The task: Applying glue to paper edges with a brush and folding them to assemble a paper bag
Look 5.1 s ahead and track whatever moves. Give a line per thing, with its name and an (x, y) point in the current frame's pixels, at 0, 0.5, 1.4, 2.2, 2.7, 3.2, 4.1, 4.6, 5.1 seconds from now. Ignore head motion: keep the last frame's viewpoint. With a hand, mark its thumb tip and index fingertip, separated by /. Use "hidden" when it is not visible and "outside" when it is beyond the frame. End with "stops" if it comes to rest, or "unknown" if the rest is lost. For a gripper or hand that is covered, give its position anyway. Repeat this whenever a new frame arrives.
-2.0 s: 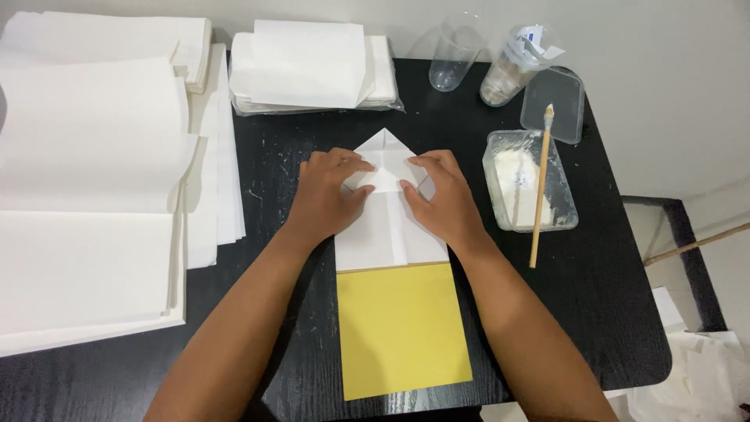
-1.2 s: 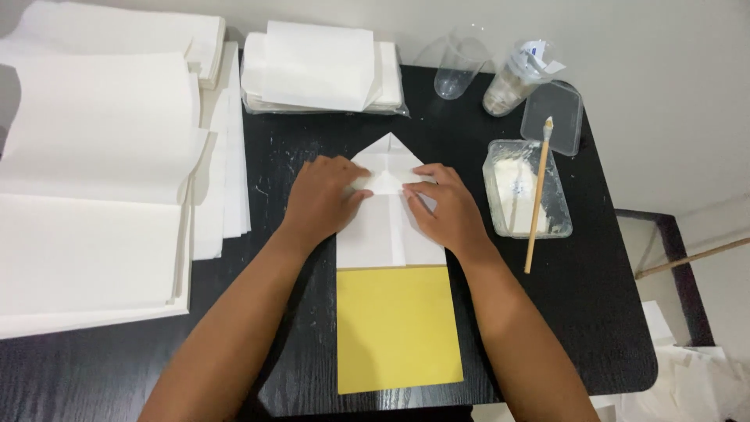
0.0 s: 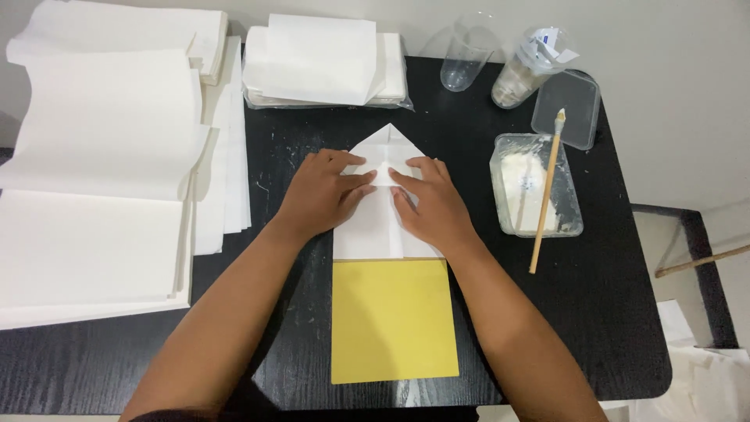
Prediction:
wooden glue brush: (547, 192) (547, 192) (547, 192) (547, 192) (545, 191) (640, 212) (628, 193) (612, 201) (616, 213)
left hand: (370, 187)/(371, 178) (363, 187)/(371, 176) (378, 189)/(384, 166) (367, 200)/(365, 180) (482, 237)/(502, 203) (491, 239)/(510, 208) (480, 220)/(482, 193) (482, 224)/(489, 194) (482, 231)/(494, 192)
right hand: (397, 192)/(391, 179) (395, 195)/(395, 184) (391, 190)/(393, 167) (392, 216)/(402, 191) (557, 209)/(537, 181) (594, 187)/(586, 189) (570, 172)/(579, 178) (565, 178)/(579, 170) (567, 188)/(579, 180)

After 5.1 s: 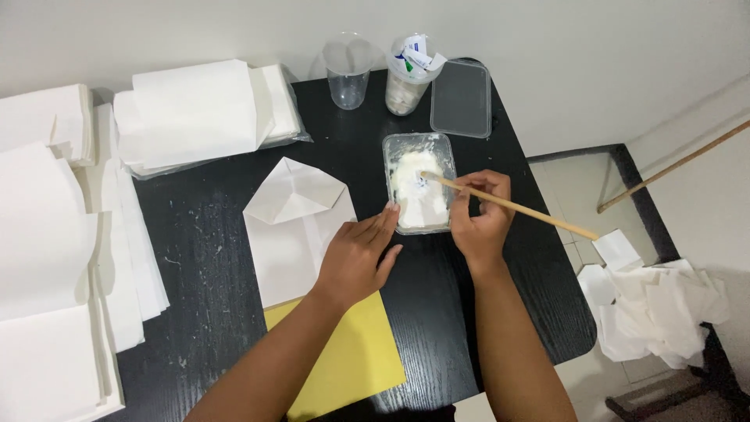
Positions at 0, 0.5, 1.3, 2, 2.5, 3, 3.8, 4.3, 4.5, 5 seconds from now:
white paper bag with yellow card insert: (307, 272) (307, 272) (307, 272) (307, 272) (307, 272) (307, 272) (307, 272) (312, 270) (320, 280) (309, 285)
wooden glue brush: (509, 205) (504, 201) (501, 193) (506, 187) (507, 196) (524, 196) (533, 182) (403, 166) (349, 161) (334, 184)
left hand: (399, 247)/(400, 209) (401, 251)/(404, 211) (402, 256)/(405, 211) (402, 257)/(405, 210) (402, 257)/(405, 209) (402, 257)/(404, 210) (396, 239)/(392, 199) (287, 214)/(262, 167) (293, 218)/(266, 177) (289, 213)/(271, 185)
right hand: (465, 188)/(472, 180) (463, 183)/(470, 175) (460, 180)/(467, 169) (461, 178)/(467, 169) (466, 178)/(468, 172) (478, 180)/(481, 175) (518, 170)/(521, 166) (394, 161)/(391, 158) (353, 156)/(345, 155) (337, 178)/(331, 181)

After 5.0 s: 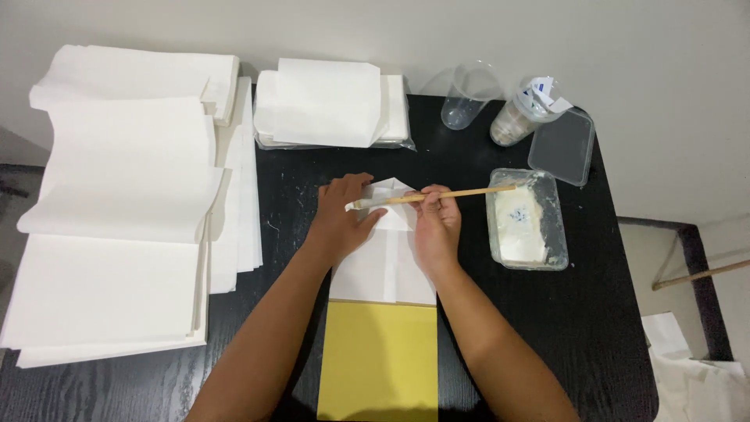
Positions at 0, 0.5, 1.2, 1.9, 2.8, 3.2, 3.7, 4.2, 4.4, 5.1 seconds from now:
wooden glue brush: (431, 196) (459, 185) (477, 190) (457, 186) (461, 188) (456, 187) (466, 187) (475, 190) (466, 188) (469, 198)
left hand: (381, 211)/(370, 181) (382, 213)/(374, 195) (409, 236)/(407, 204) (410, 237)/(404, 202) (410, 237)/(407, 202) (412, 238)/(408, 203) (411, 238)/(407, 201) (412, 239)/(408, 201) (412, 238)/(408, 200) (417, 248)/(407, 200)
right hand: (436, 191)/(426, 192) (457, 182)/(449, 179) (453, 180)/(462, 178) (417, 183)/(426, 182) (421, 183)/(429, 181) (416, 183)/(426, 179) (426, 179)/(433, 177) (436, 179)/(444, 178) (426, 180)/(434, 176) (427, 185)/(438, 178)

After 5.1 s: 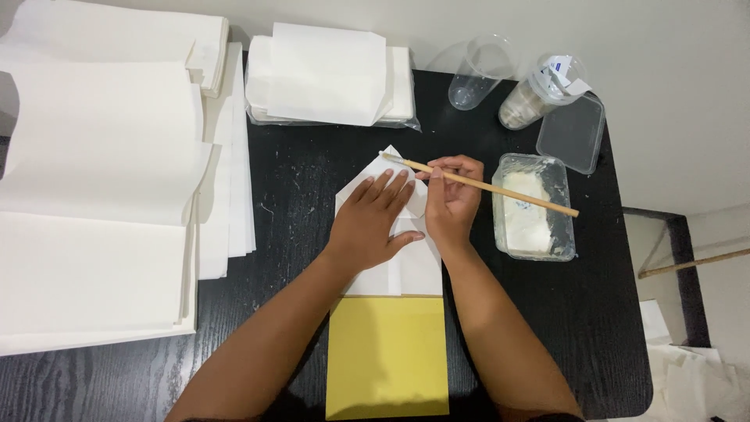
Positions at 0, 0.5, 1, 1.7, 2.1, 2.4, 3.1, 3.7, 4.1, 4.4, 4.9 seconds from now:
wooden glue brush: (479, 184) (486, 182) (495, 184) (495, 181) (502, 184) (504, 189) (480, 179) (469, 179) (485, 180) (491, 181) (472, 179)
left hand: (422, 236)/(412, 185) (424, 236)/(400, 179) (423, 236)/(400, 180) (416, 224)/(403, 184) (415, 220)/(404, 185) (414, 220)/(403, 185) (414, 219)/(401, 187) (415, 219)/(403, 183) (421, 229)/(404, 182) stops
right hand: (436, 169)/(447, 163) (445, 166)/(454, 160) (448, 169)/(457, 162) (449, 165)/(454, 158) (455, 169)/(461, 162) (454, 173)/(462, 163) (432, 166)/(442, 157) (422, 169)/(430, 158) (440, 164)/(453, 149) (446, 162)/(456, 151) (426, 170)/(437, 156)

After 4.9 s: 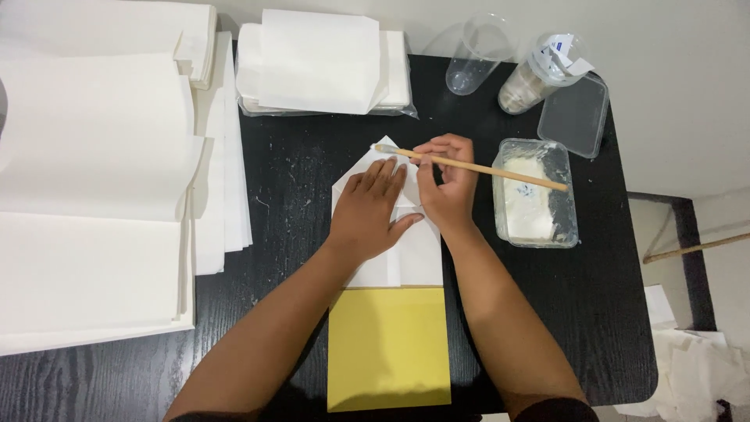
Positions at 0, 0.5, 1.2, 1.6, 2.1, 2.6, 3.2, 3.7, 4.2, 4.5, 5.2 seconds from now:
wooden glue brush: (471, 166) (482, 168) (503, 181) (485, 166) (468, 159) (470, 161) (485, 169) (490, 171) (575, 194) (565, 210) (539, 208)
left hand: (419, 217)/(402, 171) (420, 218)/(402, 170) (414, 211)/(402, 177) (412, 211)/(400, 180) (411, 208)/(401, 178) (411, 209)/(401, 178) (411, 210)/(400, 179) (412, 210)/(401, 178) (427, 229)/(430, 202) (430, 233)/(437, 209) (430, 238)/(436, 209)
right hand: (424, 158)/(434, 143) (436, 154)/(448, 141) (453, 162)/(460, 156) (439, 152)/(447, 145) (423, 156)/(431, 147) (422, 159)/(431, 146) (443, 153)/(454, 144) (453, 154)/(467, 148) (560, 159)/(547, 159) (573, 199)/(570, 178) (566, 214)/(542, 184)

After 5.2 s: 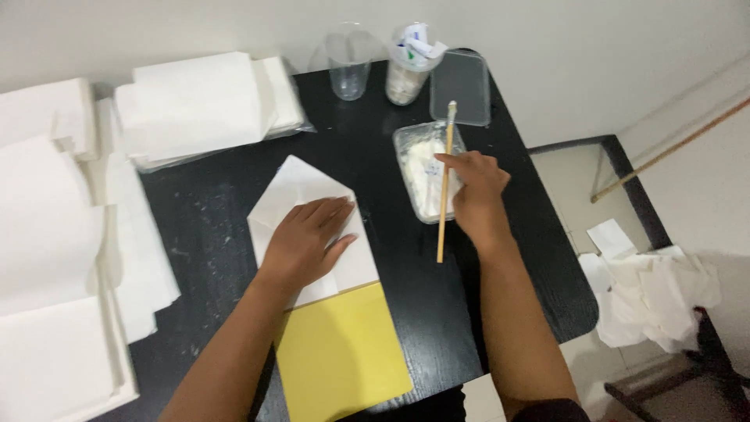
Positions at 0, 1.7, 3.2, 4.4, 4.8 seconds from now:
white paper bag with yellow card insert: (328, 279) (323, 276) (324, 278) (307, 293) (308, 298)
left hand: (353, 238)/(352, 210) (294, 204)/(272, 185) (251, 177)/(244, 172) (269, 190)/(263, 177) (272, 199)/(266, 183)
right hand: (469, 181)/(436, 159) (277, 194)/(293, 174) (318, 184)/(327, 164) (276, 220)/(294, 161) (275, 227)/(286, 165)

